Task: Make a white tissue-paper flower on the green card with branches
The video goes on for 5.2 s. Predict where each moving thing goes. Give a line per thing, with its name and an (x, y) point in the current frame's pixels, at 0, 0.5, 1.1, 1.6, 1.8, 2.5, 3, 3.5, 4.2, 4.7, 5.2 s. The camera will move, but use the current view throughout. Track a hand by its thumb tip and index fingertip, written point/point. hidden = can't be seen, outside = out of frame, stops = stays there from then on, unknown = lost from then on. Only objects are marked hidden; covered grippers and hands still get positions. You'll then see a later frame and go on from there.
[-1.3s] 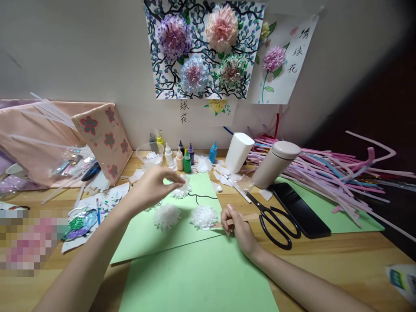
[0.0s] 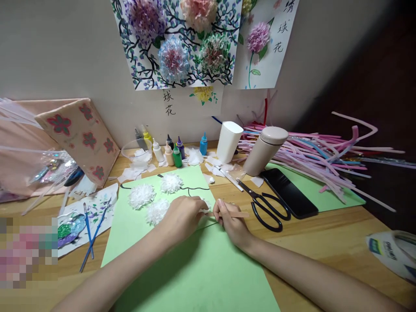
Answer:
wooden craft stick: (229, 214) (226, 214) (226, 217) (224, 218) (227, 221) (225, 216) (227, 209) (228, 208) (228, 209) (228, 209) (234, 205)
white tissue square: hidden hidden hidden hidden hidden hidden hidden hidden (147, 170) (143, 165) (192, 197)
left hand: (199, 210)/(205, 213) (175, 213)/(179, 219) (174, 217)/(176, 221) (174, 218)/(178, 218) (173, 219)/(179, 218) (144, 174)/(150, 175) (135, 177)/(145, 178) unknown
right hand: (219, 200)/(218, 221) (215, 200)/(216, 219) (214, 202)/(217, 223) (213, 204)/(217, 223) (218, 205)/(221, 224) (218, 200)/(222, 222) (220, 194)/(221, 217) (220, 195)/(221, 217) (220, 194)/(221, 217) (220, 194)/(221, 217) (220, 192)/(217, 200)

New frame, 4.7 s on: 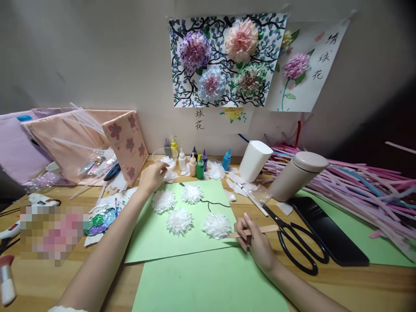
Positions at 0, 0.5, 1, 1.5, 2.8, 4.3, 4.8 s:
wooden craft stick: (254, 231) (262, 229) (249, 228) (274, 240) (255, 242) (252, 239) (252, 215)
white tissue square: (169, 171) (219, 211) (231, 231) (234, 241) hidden hidden hidden
left hand: (166, 170)/(169, 167) (216, 201)/(219, 193) (231, 224)/(235, 221) (230, 233)/(238, 227) (197, 214)/(198, 217) unknown
right hand: (245, 214)/(244, 238) (246, 211)/(241, 219) (231, 226)/(244, 229) (274, 223)/(259, 235) (247, 226)/(245, 246) (243, 224)/(244, 245) (239, 203)/(242, 202)

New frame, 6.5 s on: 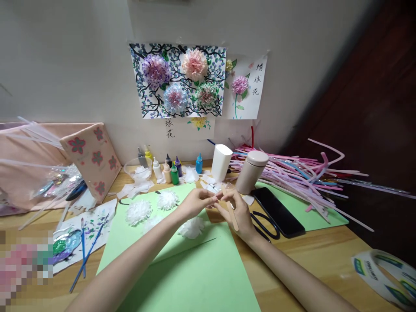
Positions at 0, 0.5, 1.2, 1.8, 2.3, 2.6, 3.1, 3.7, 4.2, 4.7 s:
wooden craft stick: (232, 216) (230, 219) (233, 214) (223, 215) (220, 228) (226, 244) (224, 233) (222, 240) (220, 236) (220, 234)
white tissue square: hidden (210, 200) (214, 199) (202, 207) (199, 227) (180, 227) (202, 242) (205, 238) hidden hidden
left hand: (218, 195)/(218, 199) (198, 184)/(201, 184) (210, 199)/(211, 198) (202, 206)/(199, 203) (197, 220)/(200, 223) (184, 217)/(184, 221) (200, 233)/(204, 237) (201, 226)/(202, 231) (183, 210)/(191, 210) (182, 214)/(192, 211)
right hand: (217, 203)/(223, 200) (218, 208)/(220, 209) (222, 203)/(223, 205) (210, 211)/(215, 212) (208, 224)/(213, 229) (225, 233)/(216, 252) (220, 219)/(216, 241) (217, 228)/(218, 246) (213, 224)/(215, 243) (214, 220)/(216, 241)

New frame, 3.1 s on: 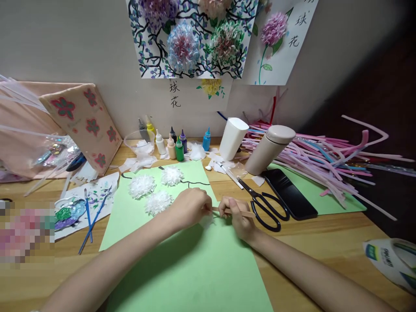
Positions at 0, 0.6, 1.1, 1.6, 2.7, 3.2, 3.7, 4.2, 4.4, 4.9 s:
wooden craft stick: (233, 211) (230, 219) (228, 214) (228, 212) (227, 212) (235, 204) (239, 192) (232, 194) (230, 196) (241, 196)
left hand: (205, 210)/(209, 214) (206, 203)/(207, 208) (188, 186)/(196, 186) (187, 190)/(197, 188) (183, 191)/(195, 191) (181, 189)/(195, 189) (210, 168)/(208, 166) (189, 201)/(196, 195) (188, 214)/(194, 209) (207, 173)/(206, 171)
right hand: (229, 198)/(223, 218) (225, 206)/(225, 224) (221, 202)/(221, 220) (223, 198)/(222, 218) (220, 199)/(220, 217) (228, 192)/(225, 203) (233, 182)/(229, 190) (226, 185)/(223, 194) (225, 187)/(221, 197) (236, 186)/(230, 192)

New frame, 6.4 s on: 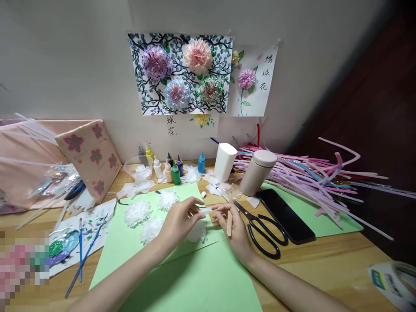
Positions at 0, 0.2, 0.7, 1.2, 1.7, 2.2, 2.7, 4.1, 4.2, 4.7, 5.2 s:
wooden craft stick: (229, 221) (228, 224) (230, 225) (231, 228) (233, 230) (228, 239) (225, 244) (223, 250) (223, 248) (225, 252) (221, 248)
white tissue square: (205, 211) (205, 218) (208, 216) (208, 217) (208, 224) (191, 239) (201, 249) (208, 249) (209, 248) (210, 251) hidden
left hand: (205, 214)/(205, 207) (203, 221)/(207, 210) (203, 215)/(204, 212) (205, 215)/(205, 214) (208, 217)/(201, 210) (185, 237)/(187, 235) (190, 240)/(198, 239) (207, 267)/(211, 277) (209, 269)/(214, 272) (207, 267)/(214, 263) (206, 264)/(211, 259)
right hand: (217, 213)/(218, 212) (214, 215)/(217, 216) (214, 217)/(220, 220) (214, 218)/(222, 222) (215, 219)/(223, 223) (232, 230)/(217, 246) (221, 233)/(219, 253) (215, 241)/(215, 256) (215, 238)/(214, 255) (218, 242)/(215, 259) (215, 238)/(215, 255)

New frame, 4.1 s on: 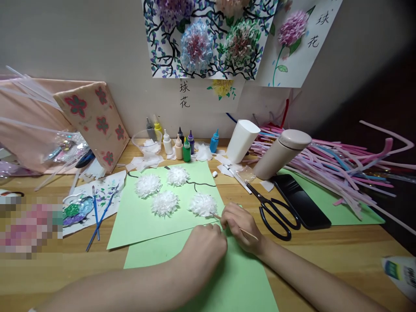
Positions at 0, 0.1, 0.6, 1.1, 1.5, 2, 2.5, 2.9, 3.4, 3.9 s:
wooden craft stick: (237, 228) (237, 226) (240, 230) (235, 226) (235, 225) (248, 213) (245, 212) stops
white tissue square: hidden hidden hidden hidden hidden hidden (154, 165) (156, 160) (169, 165) (156, 166)
left hand: (217, 240)/(219, 249) (218, 242)/(223, 245) (217, 240)/(224, 237) (216, 238)/(221, 233) (215, 237)/(220, 234) (182, 176)/(184, 180) (154, 171)/(155, 167) (155, 162)/(154, 165) (175, 164)/(172, 166) (155, 169)/(156, 170)
right hand: (229, 219)/(226, 232) (229, 217)/(226, 231) (233, 221)/(228, 235) (230, 216)/(227, 231) (228, 215)/(227, 230) (246, 199)/(239, 219) stops

